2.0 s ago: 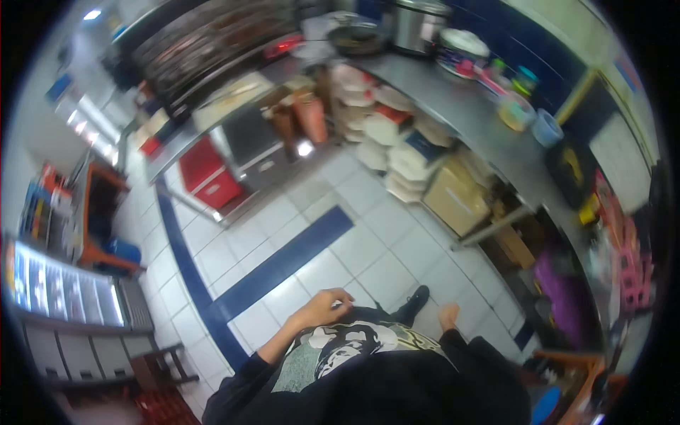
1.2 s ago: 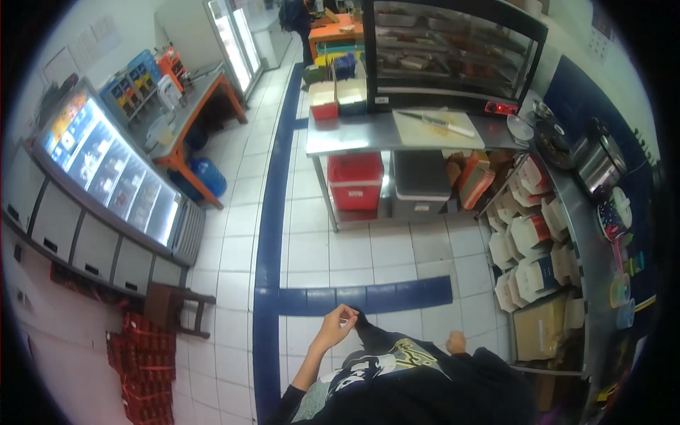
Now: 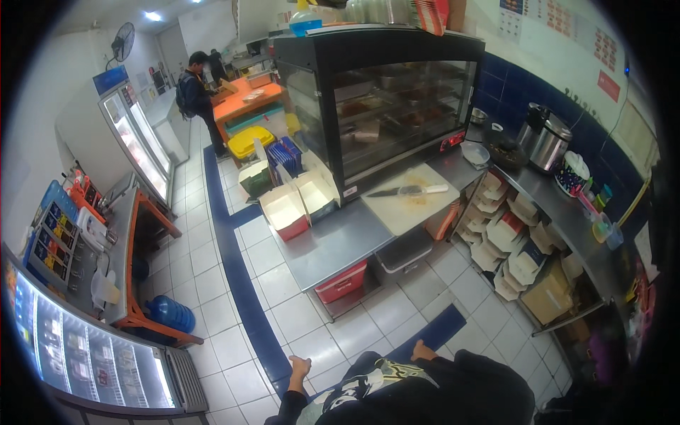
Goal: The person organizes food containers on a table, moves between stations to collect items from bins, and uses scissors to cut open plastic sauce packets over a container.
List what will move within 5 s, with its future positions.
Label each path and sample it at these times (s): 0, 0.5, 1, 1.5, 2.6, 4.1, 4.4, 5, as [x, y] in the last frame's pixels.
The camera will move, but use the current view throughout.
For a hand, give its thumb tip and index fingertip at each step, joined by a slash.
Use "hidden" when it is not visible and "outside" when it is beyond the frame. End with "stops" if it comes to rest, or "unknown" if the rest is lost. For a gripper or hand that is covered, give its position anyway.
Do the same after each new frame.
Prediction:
left hand: [309, 359]/[289, 359] [323, 374]/[314, 375] [356, 266]/[357, 266] [358, 240]/[353, 247] [416, 273]/[408, 276] [586, 327]/[587, 325] [623, 322]/[623, 320] [623, 324]/[623, 322]
right hand: [412, 356]/[421, 349] [397, 342]/[401, 346] [400, 302]/[401, 303] [374, 239]/[371, 259] [438, 367]/[438, 370] [563, 371]/[561, 369] [606, 360]/[605, 359] [639, 285]/[638, 286]

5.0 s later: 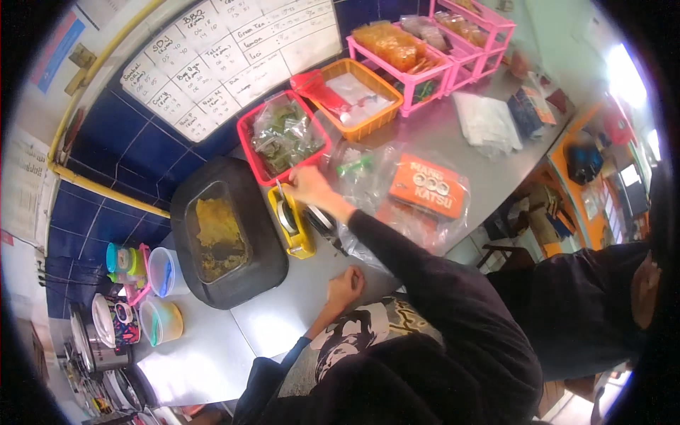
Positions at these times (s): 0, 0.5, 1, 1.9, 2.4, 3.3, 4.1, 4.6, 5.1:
orange and green sauce sachets: hidden hidden hidden hidden hidden [437, 98] [453, 115] [446, 106] [405, 239]
left hand: [361, 277]/[358, 274] [361, 279]/[356, 276] [359, 278]/[353, 278] [356, 298]/[346, 290] [360, 298]/[350, 287] [360, 299]/[350, 285] [357, 296]/[348, 286] [359, 294]/[349, 286] [347, 299]/[340, 290]
right hand: [290, 187]/[296, 181] [422, 144]/[418, 142] [513, 202]/[513, 199] [422, 103]/[421, 93] [414, 105]/[414, 92] [430, 95]/[434, 94] [453, 97]/[451, 97] [447, 93]/[445, 91] [387, 223]/[392, 222]

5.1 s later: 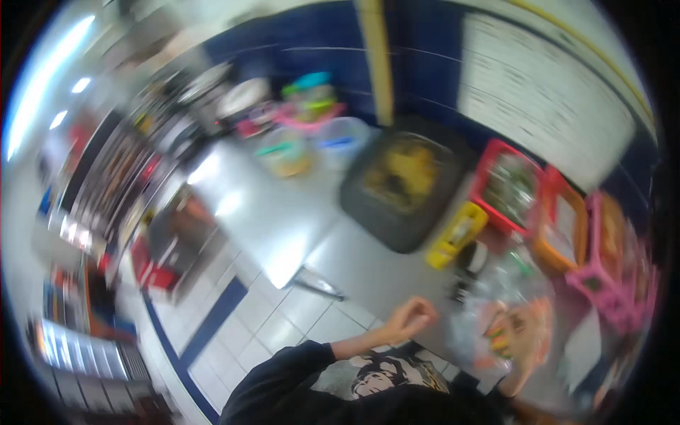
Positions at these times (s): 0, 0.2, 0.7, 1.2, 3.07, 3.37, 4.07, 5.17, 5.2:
orange and green sauce sachets: [499, 338] [341, 321] [206, 302] [136, 281] hidden [79, 258] [122, 338] [106, 231] [107, 229]
white paper food tray with red and green flaps: hidden hidden hidden hidden [67, 180] [85, 212] [93, 294] [108, 221] [108, 217]
left hand: [421, 320]/[424, 310] [330, 319]/[348, 305] [206, 300]/[215, 297] [131, 281]/[135, 279] [70, 196]/[68, 195] [79, 257]/[79, 256] [122, 337]/[121, 338] [105, 227]/[106, 228] [106, 225]/[107, 226]
right hand: [506, 317]/[507, 320] [339, 312]/[344, 310] [194, 287]/[194, 287] [91, 200]/[89, 196] unknown

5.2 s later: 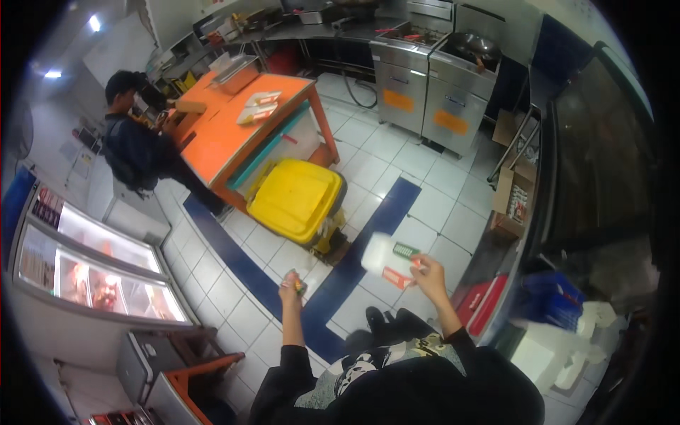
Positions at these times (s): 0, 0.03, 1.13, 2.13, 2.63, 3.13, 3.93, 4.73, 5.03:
orange and green sauce sachets: [300, 286] [305, 279] [277, 96] [258, 115] [259, 104] hidden hidden hidden hidden
white paper food tray with red and green flaps: [391, 260] [389, 244] [285, 86] [279, 88] [279, 88] [279, 88] [279, 88] hidden hidden
left hand: [290, 274]/[291, 274] [296, 267]/[297, 267] [278, 93]/[275, 99] [259, 112]/[256, 115] [260, 106]/[259, 103] [418, 101]/[414, 107] [381, 309]/[391, 328] outside unknown
right hand: [414, 270]/[412, 259] [414, 257]/[412, 246] [300, 79]/[299, 77] [270, 99]/[272, 100] [287, 86]/[284, 86] [432, 187]/[433, 189] [435, 139]/[434, 137] unknown

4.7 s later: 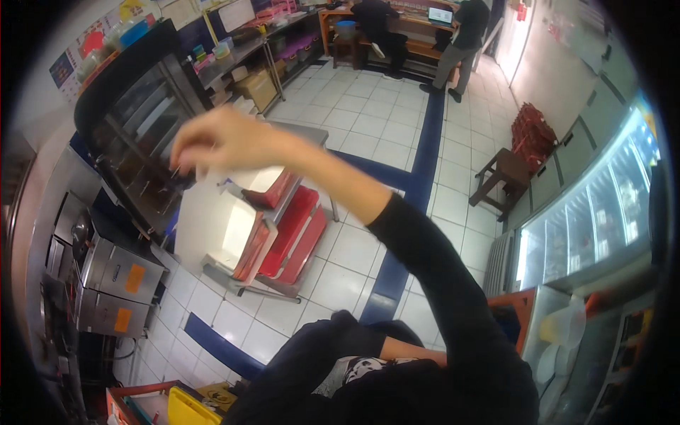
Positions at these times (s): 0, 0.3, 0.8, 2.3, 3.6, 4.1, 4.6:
left hand: [481, 358]/[489, 350] [494, 242]/[500, 245] [474, 116]/[482, 124] [333, 19]/[338, 22] [303, 7]/[307, 7] [271, 14]/[274, 14] [266, 16]/[267, 17]
right hand: [187, 164]/[181, 165] [323, 88]/[319, 91] [384, 61]/[382, 62] [336, 37]/[336, 39] [258, 21]/[257, 20] [259, 24]/[257, 24] [261, 29]/[260, 30]

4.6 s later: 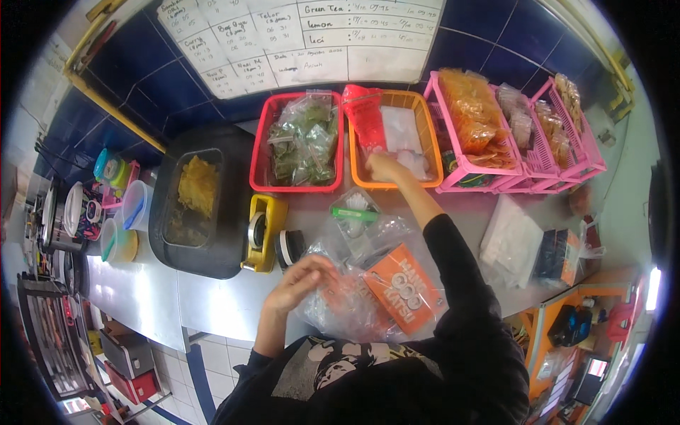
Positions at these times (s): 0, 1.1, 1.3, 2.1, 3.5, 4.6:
left hand: [317, 275]/[331, 269] [207, 264]/[199, 261] [189, 267]/[193, 260] [205, 270]/[192, 264] [325, 279]/[302, 266] [328, 278]/[306, 263]
right hand: [374, 175]/[370, 173] [390, 167]/[387, 164] [401, 175]/[398, 171] [539, 200]/[540, 191] [522, 138]/[526, 130] [527, 147]/[527, 125]

